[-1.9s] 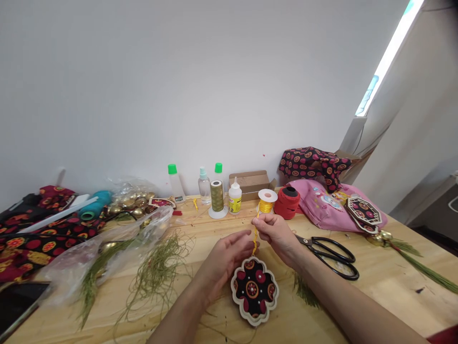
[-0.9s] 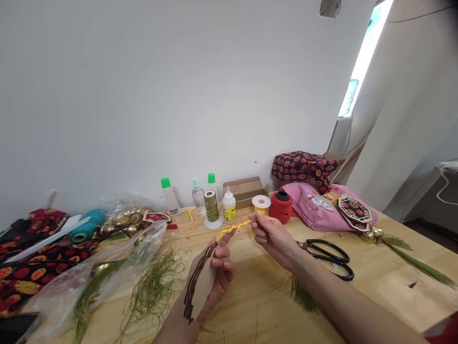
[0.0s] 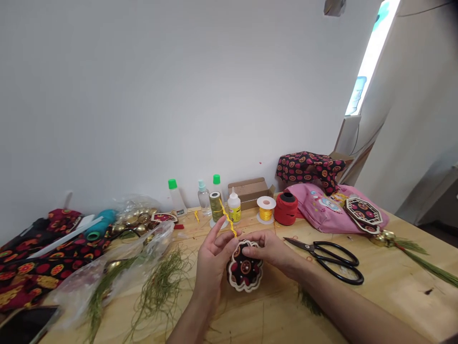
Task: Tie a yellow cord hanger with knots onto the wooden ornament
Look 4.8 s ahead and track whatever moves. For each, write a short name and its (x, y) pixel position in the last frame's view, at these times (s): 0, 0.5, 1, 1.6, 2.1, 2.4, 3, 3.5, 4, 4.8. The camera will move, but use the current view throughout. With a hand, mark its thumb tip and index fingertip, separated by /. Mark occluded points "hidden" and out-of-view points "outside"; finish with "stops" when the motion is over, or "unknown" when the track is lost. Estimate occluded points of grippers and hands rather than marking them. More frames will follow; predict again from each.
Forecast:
flower-shaped wooden ornament with patterned fabric: (245, 267) (270, 262) (270, 281) (266, 304) (264, 298) stops
yellow hanger cord: (228, 218) (221, 234) (232, 244) (243, 249) (246, 245) (247, 243) (244, 244) (246, 247) (239, 243) (239, 245)
left hand: (236, 238)/(223, 218) (226, 234)/(229, 227) (229, 236)/(239, 233) (243, 248)/(251, 251) (249, 247)/(256, 256) (248, 247)/(251, 244) (246, 248)/(248, 253) (245, 248)/(249, 252) (239, 244)/(243, 243) (241, 245)/(246, 240)
right hand: (246, 252)/(235, 243) (253, 249)/(252, 259) (256, 262)/(250, 267) (254, 256)/(250, 265) (248, 238)/(251, 253) (245, 239)/(246, 247) (247, 237)/(247, 243) (250, 231)/(252, 237) (249, 235)/(249, 234) (245, 245)/(237, 244)

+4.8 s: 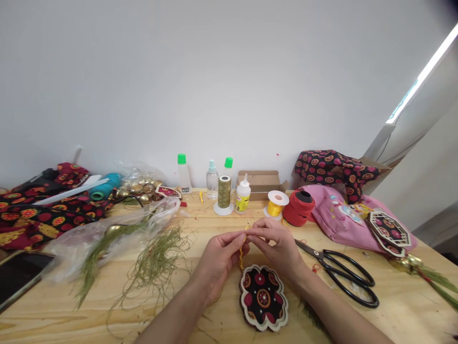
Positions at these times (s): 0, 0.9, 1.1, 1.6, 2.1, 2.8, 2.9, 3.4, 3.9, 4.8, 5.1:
left hand: (247, 236)/(253, 231) (247, 235)/(252, 230) (249, 238)/(253, 233) (253, 241)/(258, 239) (249, 237)/(255, 244) (251, 239)/(259, 235) (250, 238)/(257, 235) (250, 239)/(254, 234) (246, 237)/(247, 237) stops
right hand: (251, 237)/(242, 234) (251, 231)/(246, 228) (251, 233)/(246, 236) (252, 231)/(254, 240) (250, 234)/(247, 238) (252, 229)/(252, 235) (252, 229)/(253, 236) (253, 230)/(255, 239) (252, 231)/(254, 239) (248, 237)/(247, 243) (249, 238)/(248, 244)

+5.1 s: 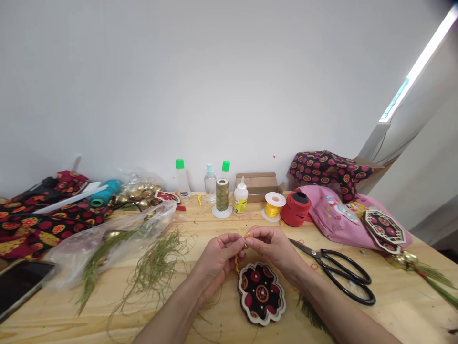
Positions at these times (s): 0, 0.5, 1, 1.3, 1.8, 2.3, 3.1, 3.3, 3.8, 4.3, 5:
flower-shaped wooden ornament with patterned fabric: (261, 293) (261, 292) (258, 289) (256, 287) (255, 287) (257, 287) (260, 286) (259, 285) (258, 285) (258, 287) (254, 285)
left hand: (245, 241)/(245, 242) (248, 241)/(251, 240) (242, 237)/(247, 244) (241, 236)/(243, 242) (244, 236)/(243, 247) (250, 241)/(252, 249) (251, 244)/(258, 240) (251, 245)/(258, 244) (249, 246)/(255, 250) (248, 245)/(250, 251) (244, 242)/(249, 249)

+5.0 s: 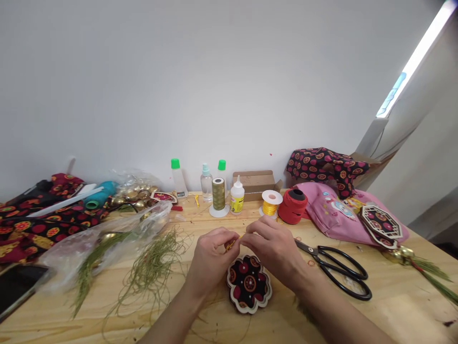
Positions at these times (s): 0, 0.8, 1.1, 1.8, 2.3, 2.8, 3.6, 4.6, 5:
yellow hanger cord: (235, 243) (244, 238) (243, 239) (242, 239) (243, 239) (247, 246) (235, 239) (241, 230) (241, 229)
left hand: (240, 241)/(244, 248) (242, 242)/(246, 243) (243, 242)/(244, 242) (243, 243)/(243, 243) (241, 241)/(240, 243) (246, 248)/(247, 254) (238, 238)/(241, 241) (239, 232)/(240, 230) (238, 234)/(240, 232)

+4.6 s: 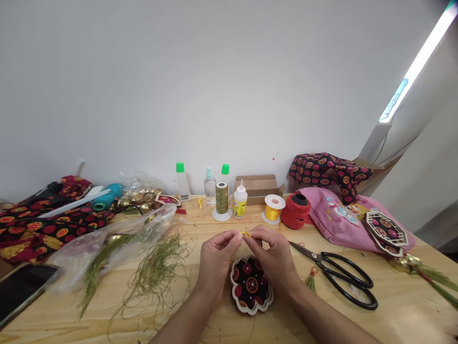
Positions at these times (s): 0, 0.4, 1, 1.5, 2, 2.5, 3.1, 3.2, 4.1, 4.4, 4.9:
yellow hanger cord: (245, 234) (245, 233) (242, 235) (241, 232) (242, 233) (245, 242) (244, 233) (243, 232) (244, 238) (242, 237) (253, 249)
left hand: (242, 236)/(243, 234) (242, 238)/(243, 236) (241, 234)/(242, 240) (238, 234)/(238, 243) (239, 234)/(240, 242) (248, 244)/(251, 245) (242, 236)/(243, 237) (240, 235)/(242, 237) (245, 241)/(247, 244) (243, 238)/(246, 240) (254, 253)/(258, 258)
right hand: (247, 237)/(243, 244) (245, 237)/(242, 245) (247, 237)/(240, 242) (252, 233)/(248, 237) (250, 234)/(246, 234) (248, 238)/(248, 244) (246, 238)/(242, 241) (246, 239)/(240, 241) (250, 238)/(246, 245) (248, 240)/(243, 244) (252, 245)/(254, 248)

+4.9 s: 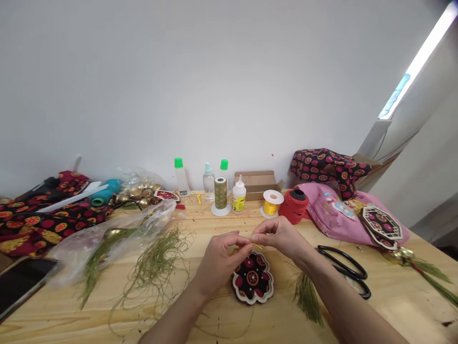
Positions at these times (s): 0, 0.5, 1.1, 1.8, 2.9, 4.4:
yellow hanger cord: (251, 243) (246, 231) (243, 228) (242, 227) (243, 246) (238, 243)
left hand: (251, 246)/(256, 251) (243, 234)/(246, 234) (242, 233)/(246, 230) (241, 233)/(246, 234) (242, 245)/(249, 257) (243, 243)/(247, 247)
right hand: (250, 238)/(252, 241) (245, 229)/(244, 234) (247, 230)/(243, 236) (249, 232)/(242, 234) (246, 243)/(246, 245) (242, 238)/(244, 241)

